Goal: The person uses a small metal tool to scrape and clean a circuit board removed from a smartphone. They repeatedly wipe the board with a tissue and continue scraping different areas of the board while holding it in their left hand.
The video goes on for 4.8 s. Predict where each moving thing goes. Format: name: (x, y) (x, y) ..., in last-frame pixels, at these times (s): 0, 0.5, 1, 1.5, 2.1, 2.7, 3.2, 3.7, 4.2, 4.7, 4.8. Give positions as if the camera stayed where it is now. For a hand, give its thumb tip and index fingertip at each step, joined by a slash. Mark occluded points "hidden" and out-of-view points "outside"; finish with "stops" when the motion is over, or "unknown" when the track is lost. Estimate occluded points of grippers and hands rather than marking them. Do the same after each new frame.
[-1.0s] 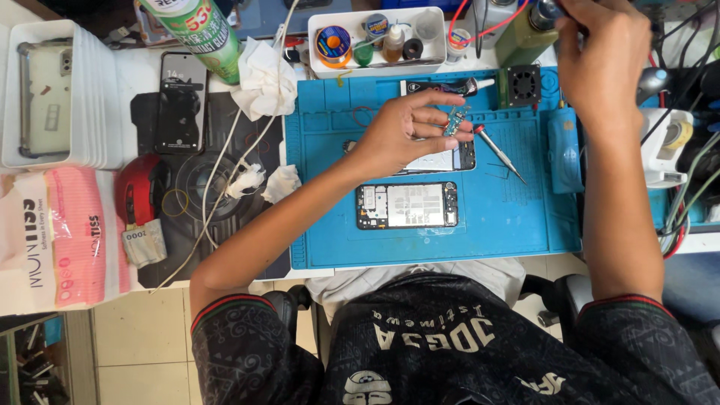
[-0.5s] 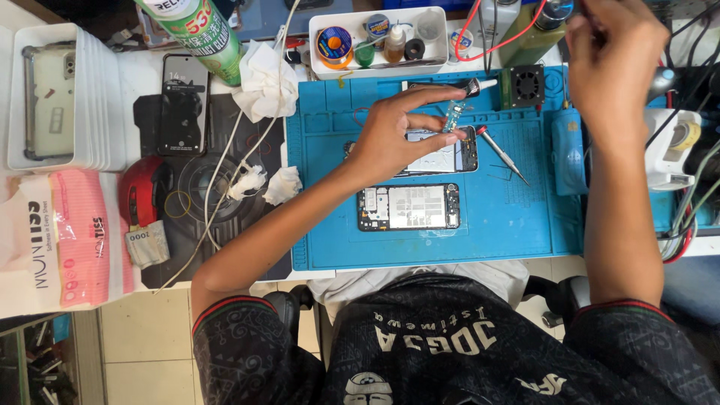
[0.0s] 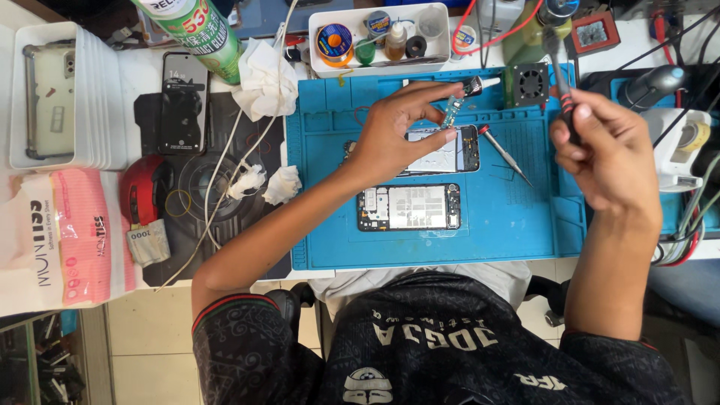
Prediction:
black brush with red-accented handle: (564, 92) (518, 134) (502, 131) (506, 125) (500, 133) (509, 115) (503, 111) (506, 116) (507, 119) (506, 119) (483, 139)
left hand: (453, 137)/(462, 85) (459, 149)/(468, 87) (454, 146)/(462, 99) (455, 145)/(464, 103) (455, 135)/(461, 87) (452, 129)/(456, 90) (442, 123)/(446, 97) (440, 117)/(445, 96) (439, 111)/(445, 91) (441, 114)/(447, 96) (441, 116)/(447, 98)
right hand: (582, 105)/(564, 89) (522, 147)/(522, 128) (519, 140)/(519, 125) (514, 140)/(517, 129) (513, 139)/(515, 127) (509, 138)/(514, 128) (502, 137)/(504, 121) (504, 139)/(506, 122) (505, 140)/(508, 126) (501, 142)/(503, 128) (497, 147)/(499, 134)

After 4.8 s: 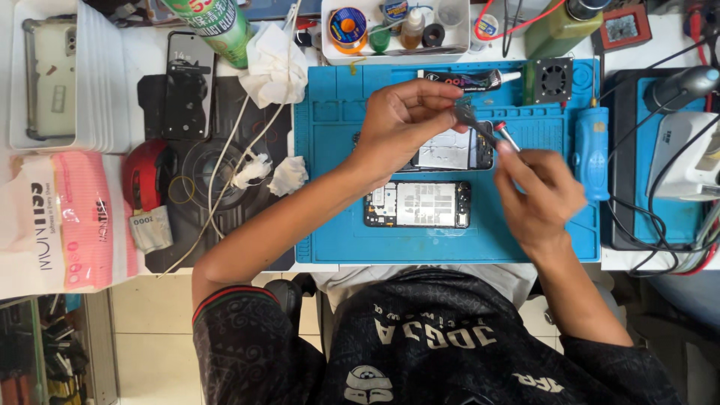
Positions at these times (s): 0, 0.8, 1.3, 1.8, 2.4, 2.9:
small blue-green circuit board: (463, 109) (461, 112) (476, 131) (462, 110) stops
black brush with red-accented handle: (495, 143) (505, 120) (522, 114) (503, 125) (493, 145) hidden
left hand: (453, 117)/(460, 99) (461, 125)/(466, 106) (469, 147)/(473, 125) (453, 121)/(459, 103) (453, 122)/(459, 105) (450, 119)/(454, 100)
right hand: (509, 152)/(512, 140) (474, 149)/(480, 151) (489, 132)/(490, 131) (503, 148)/(509, 125) (505, 148)/(512, 128) (594, 20)/outside

